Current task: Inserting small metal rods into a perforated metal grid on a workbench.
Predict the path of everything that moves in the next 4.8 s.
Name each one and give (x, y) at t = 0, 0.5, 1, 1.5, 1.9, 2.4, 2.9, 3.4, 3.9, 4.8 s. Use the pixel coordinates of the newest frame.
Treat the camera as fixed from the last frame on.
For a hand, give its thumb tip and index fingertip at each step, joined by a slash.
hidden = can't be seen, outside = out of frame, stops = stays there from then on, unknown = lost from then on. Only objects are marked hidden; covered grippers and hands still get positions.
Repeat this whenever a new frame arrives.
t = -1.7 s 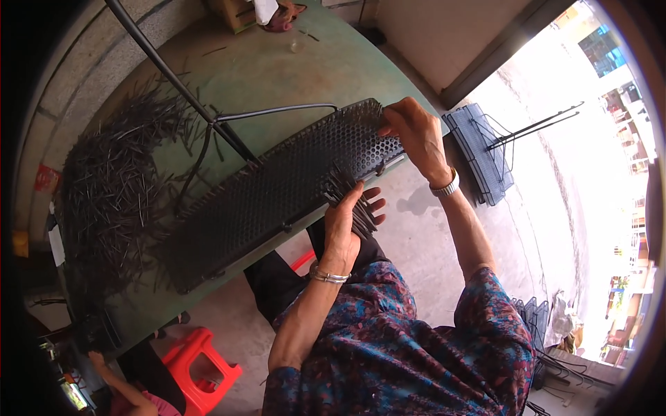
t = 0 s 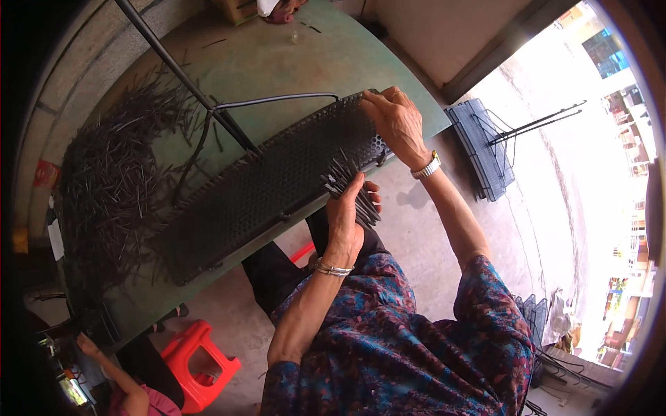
left hand: (359, 173)/(361, 179) (371, 176)/(375, 173) (361, 176)/(366, 175) (365, 174)/(369, 176) (362, 175)/(368, 174) (363, 175)/(368, 176) (358, 173)/(364, 174) (357, 174)/(365, 176) (358, 171)/(365, 172) (376, 176)/(378, 180)
right hand: (363, 107)/(362, 95) (366, 164)/(369, 166) (399, 109)/(397, 109) (396, 100)/(396, 98) (390, 103)/(388, 102) (379, 108)/(379, 105) (375, 106)/(374, 103) (375, 107)/(375, 104) (380, 110)/(382, 108) (376, 155)/(373, 155)

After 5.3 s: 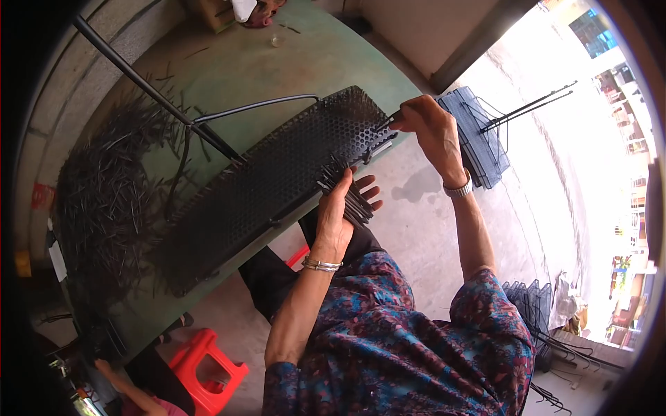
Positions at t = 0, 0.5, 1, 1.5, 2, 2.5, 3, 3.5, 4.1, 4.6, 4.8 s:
left hand: (348, 168)/(357, 169) (352, 174)/(357, 171) (355, 173)/(360, 175) (367, 177)/(369, 178) (345, 173)/(352, 172) (339, 177)/(347, 176) (357, 176)/(364, 177) (362, 182)/(366, 181) (348, 176)/(355, 175) stops
right hand: (403, 112)/(399, 114) (398, 107)/(396, 106) (376, 114)/(375, 104) (367, 162)/(369, 163) (407, 108)/(406, 107) (396, 118)/(394, 116) (384, 128)/(388, 114) (361, 156)/(357, 157) (351, 86)/(352, 86) stops

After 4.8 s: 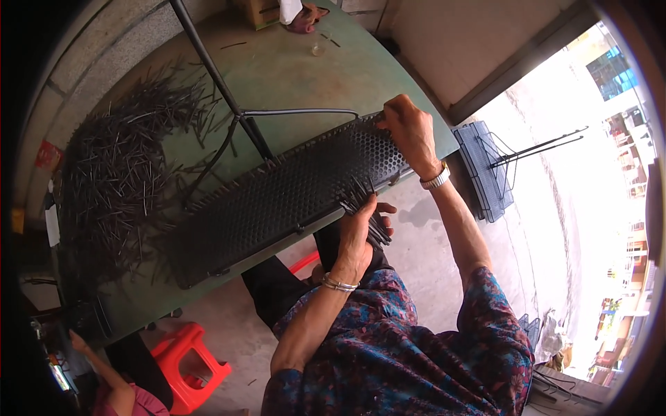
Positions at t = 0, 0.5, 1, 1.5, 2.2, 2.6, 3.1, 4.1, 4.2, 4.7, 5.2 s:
right hand: (389, 108)/(389, 109) (374, 117)/(370, 114) (374, 177)/(370, 170) (407, 123)/(405, 120) (393, 122)/(393, 118) (381, 119)/(376, 115) (378, 129)/(372, 121) (415, 121)/(414, 121) (413, 118)/(413, 116) (406, 119)/(405, 118) (388, 125)/(385, 120)

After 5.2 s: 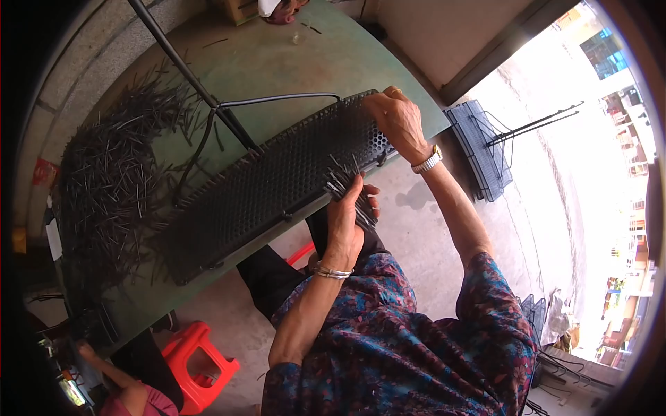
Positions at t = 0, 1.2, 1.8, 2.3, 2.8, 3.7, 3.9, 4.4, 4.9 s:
right hand: (371, 105)/(368, 101) (376, 114)/(373, 112) (380, 111)/(382, 107) (372, 113)/(372, 110) (373, 104)/(379, 101) (396, 130)/(391, 131) (406, 105)/(404, 102) (400, 109)/(399, 106) (383, 111)/(383, 103)

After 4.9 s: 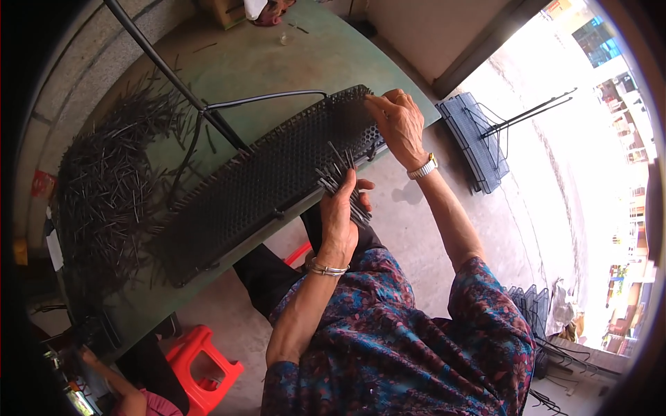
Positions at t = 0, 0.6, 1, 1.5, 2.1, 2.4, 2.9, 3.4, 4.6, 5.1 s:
bundle of short black rods: (343, 187) (347, 189) (341, 191) (348, 192) (339, 195) (336, 197) (333, 199) (325, 200) (354, 193) (354, 196)
short black rod: hidden hidden (376, 143) (388, 114) hidden hidden hidden hidden hidden hidden
left hand: (351, 168)/(355, 167) (360, 172)/(364, 171) (344, 164)/(352, 162) (348, 169)/(357, 167) (337, 174)/(348, 175) (335, 174)/(345, 174) (334, 178)/(344, 177) (324, 180)/(334, 179) (364, 174)/(370, 175) (366, 177)/(372, 178)
right hand: (370, 106)/(370, 98) (365, 156)/(361, 158) (394, 121)/(391, 122) (402, 103)/(401, 104) (387, 107)/(388, 105) (381, 110)/(381, 105) (374, 114)/(372, 101) (341, 173)/(326, 156) (389, 114)/(389, 107) (384, 115)/(387, 111)

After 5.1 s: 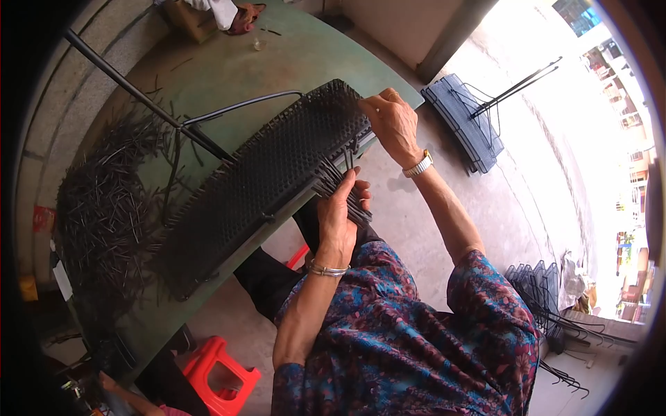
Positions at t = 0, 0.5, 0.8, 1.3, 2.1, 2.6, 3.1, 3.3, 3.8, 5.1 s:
bundle of short black rods: (341, 190) (339, 193) (343, 192) (344, 189) (342, 189) (331, 187) (328, 186) (328, 187) (323, 183) (319, 182)
short black rod: hidden (367, 158) (375, 107) hidden hidden hidden hidden hidden hidden hidden
left hand: (351, 170)/(357, 170) (343, 169)/(352, 168) (350, 171)/(356, 170) (352, 170)/(359, 169) (353, 170)/(363, 166) (347, 170)/(354, 167) (333, 167)/(341, 163) (331, 167)/(339, 161) stops
right hand: (363, 106)/(365, 101) (380, 126)/(378, 131) (387, 93)/(388, 92) (370, 102)/(369, 98) (351, 151)/(348, 154) (344, 144)/(345, 149) (326, 86)/(327, 84) (327, 85)/(329, 85) (315, 89)/(315, 86) (323, 142)/(323, 146)

